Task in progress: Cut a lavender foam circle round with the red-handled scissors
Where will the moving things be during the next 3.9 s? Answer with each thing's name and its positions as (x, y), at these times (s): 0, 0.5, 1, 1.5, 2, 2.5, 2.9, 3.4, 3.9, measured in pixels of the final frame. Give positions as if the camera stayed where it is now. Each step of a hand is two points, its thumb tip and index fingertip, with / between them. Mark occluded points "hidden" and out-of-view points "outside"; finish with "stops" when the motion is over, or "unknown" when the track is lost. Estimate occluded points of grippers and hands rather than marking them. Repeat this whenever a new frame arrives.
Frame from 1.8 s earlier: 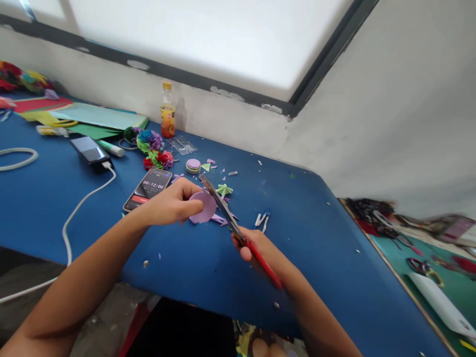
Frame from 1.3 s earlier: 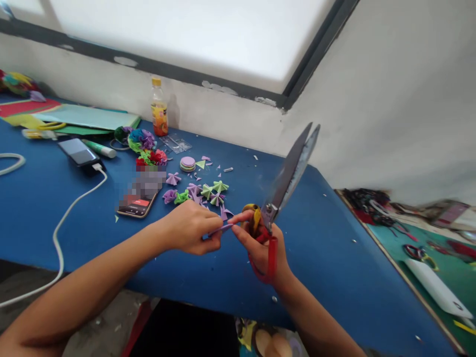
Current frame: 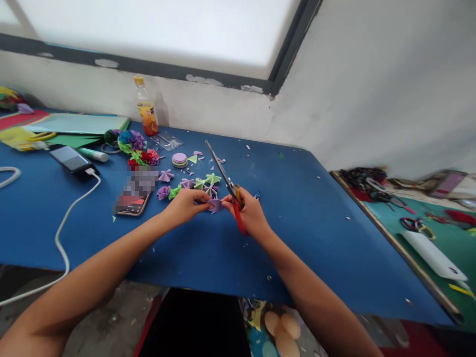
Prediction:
lavender foam circle: (215, 205) (216, 206) (216, 204) (216, 205) (217, 205) (225, 199) (221, 211) (219, 210) (216, 205)
red-handled scissors: (231, 188) (224, 191) (224, 190) (223, 193) (222, 193) (254, 176) (243, 182) (244, 181) (248, 183)
left hand: (213, 205)/(211, 206) (211, 206)/(212, 206) (211, 206)/(213, 204) (210, 207)/(213, 204) (210, 208)/(214, 206) (219, 218)/(224, 192) (219, 233)/(230, 195) (220, 228)/(228, 192) (220, 207)/(218, 209)
right hand: (222, 202)/(228, 200) (223, 204)/(226, 201) (223, 206)/(226, 202) (223, 206)/(225, 202) (224, 206)/(227, 205) (229, 201)/(242, 197) (225, 214)/(234, 208) (225, 213)/(235, 207) (222, 208)/(237, 203)

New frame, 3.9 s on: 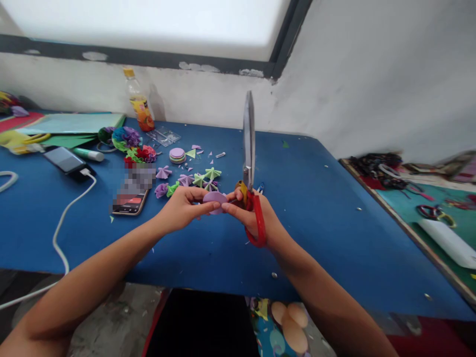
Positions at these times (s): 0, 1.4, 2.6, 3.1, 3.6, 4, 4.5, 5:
lavender foam circle: (215, 201) (188, 172) (186, 173) (189, 174) (186, 174) (185, 174) (188, 175) (184, 174)
red-handled scissors: (248, 177) (222, 206) (222, 206) (222, 204) stops
left hand: (219, 204)/(217, 206) (192, 172)/(194, 172) (190, 172)/(191, 173) (192, 173)/(194, 176) (191, 172)/(193, 173) (189, 174)/(192, 172) (191, 175)/(194, 174) (189, 173)/(189, 175)
right hand: (220, 205)/(237, 199) (227, 235)/(214, 218) (230, 241)/(212, 216) (230, 239)/(211, 218) (227, 230)/(223, 229) (232, 233)/(218, 222) (236, 233)/(218, 221) (223, 226)/(222, 223)

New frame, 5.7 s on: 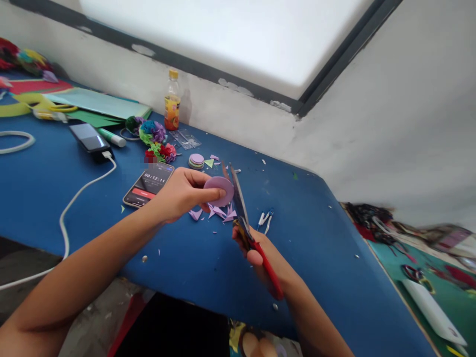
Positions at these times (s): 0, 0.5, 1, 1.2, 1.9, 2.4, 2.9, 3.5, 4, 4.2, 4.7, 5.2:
lavender foam circle: (219, 191) (218, 190) (218, 190) (219, 194) (226, 236) (240, 216) (227, 193) (226, 193) (223, 188) stops
red-handled scissors: (244, 226) (245, 226) (248, 221) (249, 218) (262, 214) (284, 215) (244, 229) (243, 228) (245, 225) stops
left hand: (224, 192)/(222, 195) (224, 191)/(220, 194) (224, 192)/(221, 194) (225, 197)/(223, 199) (227, 241)/(224, 243) (241, 217)/(235, 222) (228, 193)/(224, 203) (227, 193)/(226, 202) (222, 189)/(224, 193) stops
right hand: (262, 256)/(233, 239) (261, 255)/(234, 240) (248, 244)/(241, 248) (256, 244)/(237, 238) (236, 231)/(237, 234) (254, 226)/(247, 231) (245, 260)/(223, 233) (241, 250)/(225, 239) (257, 254)/(231, 238) (256, 256)/(230, 239) (263, 257)/(236, 243) (252, 250)/(240, 248)

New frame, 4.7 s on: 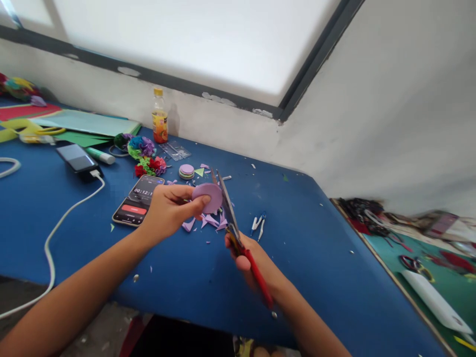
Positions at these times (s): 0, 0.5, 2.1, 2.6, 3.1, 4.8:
right hand: (249, 263)/(228, 251) (239, 256)/(232, 256) (234, 263)/(208, 244) (234, 258)/(218, 249) (231, 250)/(224, 252) unknown

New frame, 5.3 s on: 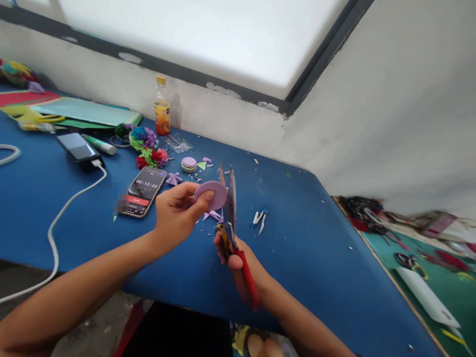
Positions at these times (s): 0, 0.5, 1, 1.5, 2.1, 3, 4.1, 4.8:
lavender foam circle: (210, 195) (209, 194) (209, 194) (207, 192) (209, 191) (209, 197) (207, 195) (235, 227)
red-handled scissors: hidden (230, 227) (234, 229) (234, 228) (236, 227) (238, 229) (239, 227) (273, 207)
left hand: (215, 190)/(210, 199) (212, 189)/(209, 197) (213, 188)/(209, 197) (211, 188)/(208, 195) (209, 187)/(207, 195) (213, 196)/(207, 200) (211, 194)/(203, 201) (237, 227)/(229, 232)

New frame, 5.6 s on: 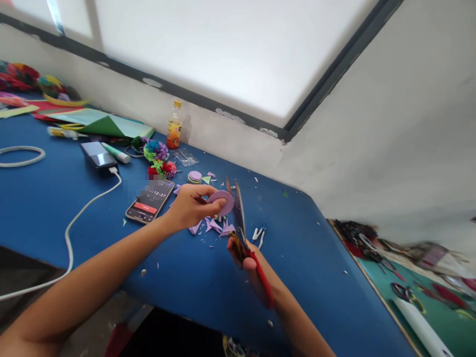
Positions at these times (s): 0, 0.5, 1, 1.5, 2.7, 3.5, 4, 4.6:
lavender foam circle: (221, 202) (222, 204) (220, 204) (216, 203) (217, 204) (213, 209) (213, 212) (222, 242)
red-handled scissors: (241, 237) (241, 236) (245, 231) (240, 238) (240, 236) (239, 238) (239, 238) (254, 226)
left hand: (224, 201)/(223, 203) (223, 202)/(223, 205) (224, 203)/(222, 206) (215, 202)/(218, 205) (218, 203)/(218, 207) (215, 208)/(207, 215) (215, 211)/(205, 217) (220, 240)/(208, 239)
right hand: (254, 262)/(227, 249) (245, 257)/(227, 248) (248, 254)/(236, 253) (253, 261)/(234, 254) (247, 262)/(231, 254) (246, 260)/(240, 259) (246, 260)/(238, 255) (235, 236)/(230, 239)

